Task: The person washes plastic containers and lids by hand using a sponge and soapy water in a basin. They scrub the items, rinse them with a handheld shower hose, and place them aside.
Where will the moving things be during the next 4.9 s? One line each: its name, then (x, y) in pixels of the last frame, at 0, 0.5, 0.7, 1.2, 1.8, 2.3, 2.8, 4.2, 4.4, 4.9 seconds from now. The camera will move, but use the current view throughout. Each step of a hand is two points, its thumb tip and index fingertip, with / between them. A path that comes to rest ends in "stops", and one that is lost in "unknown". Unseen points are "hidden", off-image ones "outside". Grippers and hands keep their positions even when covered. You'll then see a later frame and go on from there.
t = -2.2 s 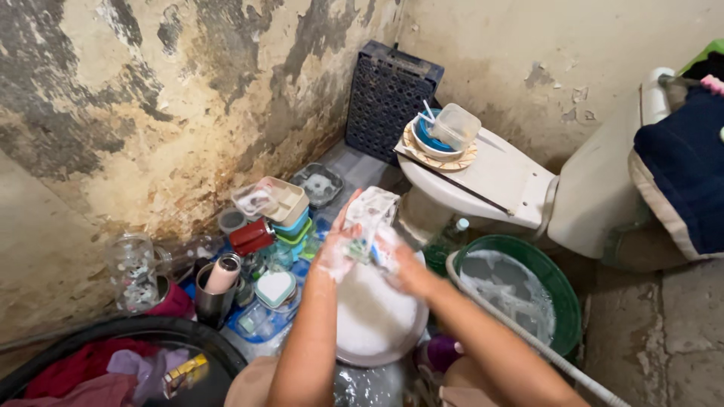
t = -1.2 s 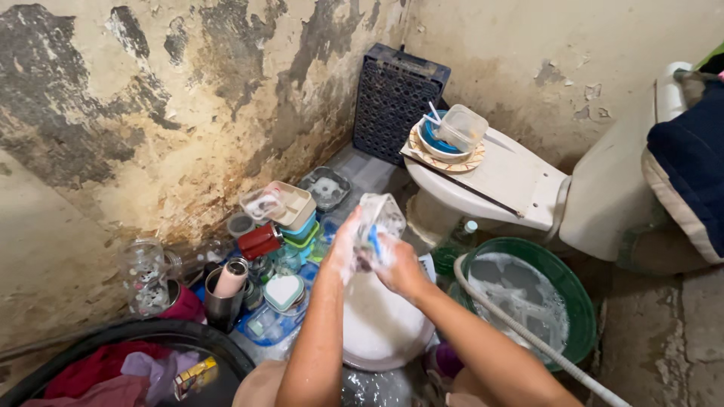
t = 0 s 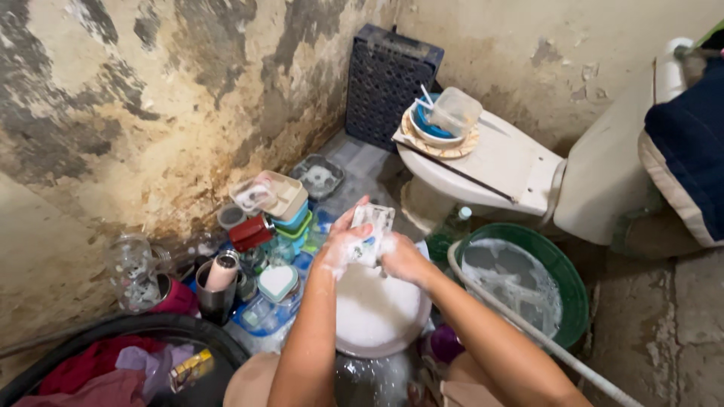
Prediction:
green and blue sponge: (374, 244) (375, 246) (393, 208) (363, 223) (363, 232) (365, 268) (377, 234) (406, 238) (393, 232) (358, 237)
small clear plastic container: (371, 230) (366, 221) (359, 225) (366, 234) (292, 203) (252, 193) stops
large clear rectangular lid: hidden hidden hidden hidden hidden hidden hidden hidden (529, 244) (446, 223)
left hand: (371, 230)/(366, 201) (357, 229)/(362, 197) (340, 218)/(361, 206) (355, 220)/(371, 217) (266, 196)/(288, 188) (236, 207)/(241, 203) (363, 221)/(368, 227) (404, 233)/(403, 229) (392, 229)/(387, 223) (357, 233)/(349, 227)
right hand: (375, 256)/(365, 250) (384, 247)/(374, 235) (393, 233)/(387, 218) (368, 240)/(365, 230) (365, 232)/(363, 226) (367, 265)/(366, 266) (383, 232)/(383, 229) (500, 271)/(501, 272) (539, 243)/(537, 240) (464, 217)/(459, 204)

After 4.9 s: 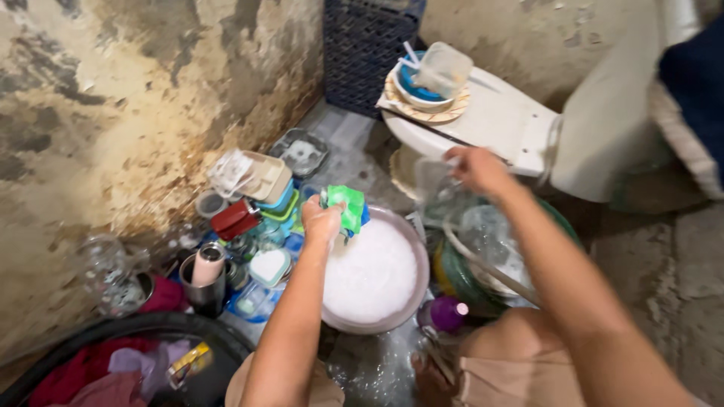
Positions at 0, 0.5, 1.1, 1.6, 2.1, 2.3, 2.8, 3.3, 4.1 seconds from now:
green and blue sponge: (345, 209) (352, 255) (351, 261) (351, 265) (339, 217) (336, 218) (358, 202) (340, 187) (323, 243)
large clear rectangular lid: (438, 188) hidden hidden hidden (329, 206) (319, 204) (359, 240) (344, 226) (342, 205)
left hand: (344, 205)/(334, 199) (346, 244)/(333, 236) (344, 291)/(339, 297) (341, 273)/(342, 276) (328, 216)/(335, 211) (318, 208)/(336, 202) (362, 248)/(367, 240) (342, 222)/(345, 211) (294, 215)/(313, 199)
right hand: (456, 180)/(450, 165) (357, 247)/(353, 244) (359, 288)/(363, 281) (349, 275)/(352, 270) (338, 225)/(341, 202) (349, 214)/(346, 193) (353, 191)/(355, 186) (337, 195)/(339, 179) (330, 264)/(320, 237)

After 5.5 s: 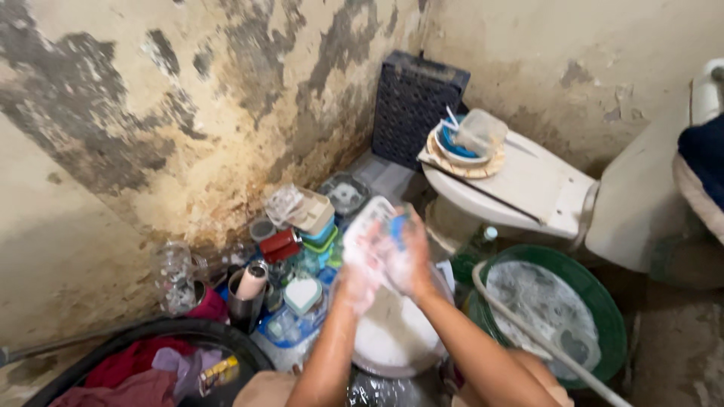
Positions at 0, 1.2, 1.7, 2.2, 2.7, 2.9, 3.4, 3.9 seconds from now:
green and blue sponge: (395, 231) (395, 227) (414, 230) (395, 233) (438, 219) (370, 235) (349, 238) (269, 223)
large clear rectangular lid: (371, 233) (389, 249) (398, 256) (389, 256) (383, 243) (381, 238) (361, 240) (283, 213)
left hand: (364, 236)/(379, 222) (381, 255)/(383, 254) (384, 253)/(388, 251) (384, 255)/(385, 253) (364, 248)/(370, 242) (372, 243)/(373, 237) (375, 240)/(362, 229) (275, 220)/(265, 217)
right hand: (381, 244)/(387, 223) (404, 215)/(412, 220) (408, 218)/(410, 224) (401, 220)/(406, 227) (444, 204)/(428, 203) (387, 225)/(378, 222) (384, 231)/(369, 222) (306, 268)/(305, 254)

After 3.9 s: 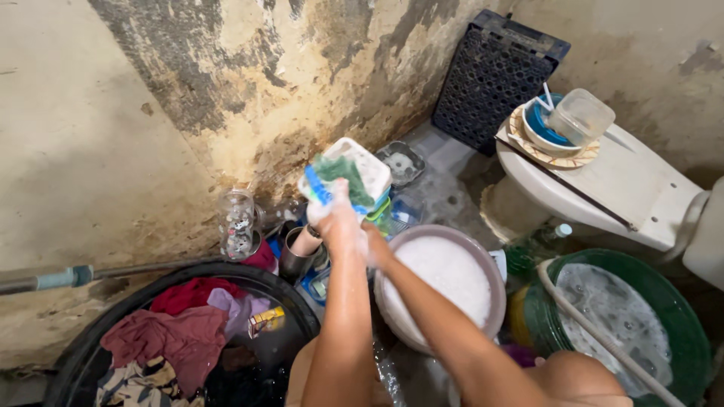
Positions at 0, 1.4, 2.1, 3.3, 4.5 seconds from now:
green and blue sponge: (336, 183) (353, 191) (459, 221) outside outside
large clear rectangular lid: (352, 175) (365, 183) (474, 223) outside outside
pale pink flask: (305, 241) (415, 222) (563, 265) hidden outside
left hand: (343, 181)/(332, 176) (356, 184)/(347, 177) (463, 218)/(455, 212) outside outside
right hand: (354, 233)/(354, 219) (416, 219)/(424, 212) (561, 273)/(564, 263) unknown

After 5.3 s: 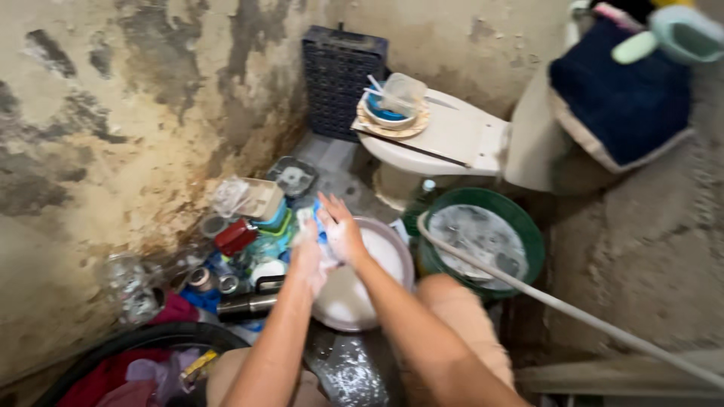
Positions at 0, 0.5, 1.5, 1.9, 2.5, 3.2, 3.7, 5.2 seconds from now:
green and blue sponge: (320, 223) (329, 229) (354, 263) (321, 253) (311, 230) (356, 218) (325, 224) (248, 238)
large clear rectangular lid: (313, 235) (316, 236) (318, 266) (318, 256) (327, 231) (326, 236) (306, 231) (216, 265)
left hand: (307, 218)/(323, 214) (305, 226)/(322, 221) (319, 258)/(323, 263) (312, 243)/(318, 238) (307, 234)/(317, 220) (294, 227)/(301, 224) (305, 235)/(316, 230) (270, 308)/(255, 309)
right hand: (315, 219)/(313, 200) (322, 235)/(327, 212) (353, 260)/(345, 255) (326, 244)/(328, 224) (323, 229)/(315, 214) (346, 226)/(351, 218) (317, 240)/(314, 219) (239, 242)/(243, 233)

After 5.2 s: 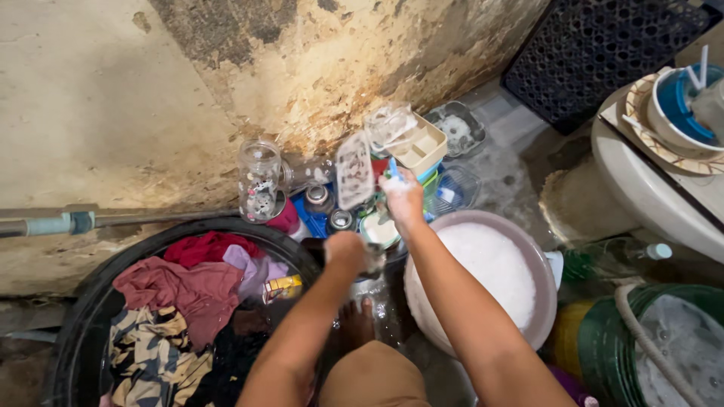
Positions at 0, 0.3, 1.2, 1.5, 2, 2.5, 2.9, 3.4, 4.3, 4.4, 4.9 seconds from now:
green and blue sponge: (394, 179) (411, 194) hidden hidden (506, 238) (541, 234) (556, 253) (581, 263) (540, 261) (553, 255) (518, 232)
steel mug with black handle: (353, 259) (346, 257) (312, 217) (318, 222) stops
small clear lid: hidden hidden hidden hidden hidden hidden hidden outside (538, 234) (517, 221) (496, 219)
left hand: (374, 265)/(358, 254) (334, 251)/(330, 245) (312, 205)/(297, 210) (373, 204)/(361, 208) (487, 216)/(493, 232) (546, 244)/(533, 236) (563, 255)/(552, 233) (580, 256)/(591, 253) (532, 223)/(532, 228) (520, 218)/(515, 215) (515, 226)/(531, 230)
right hand: (382, 179)/(389, 169) (404, 189)/(407, 183) (438, 296)/(437, 288) (461, 292)/(463, 288) (497, 252)/(513, 230) (684, 297)/(680, 290) (641, 334)/(638, 336) outside (583, 265)/(550, 244) (583, 263)/(559, 248) (523, 241)/(532, 213)

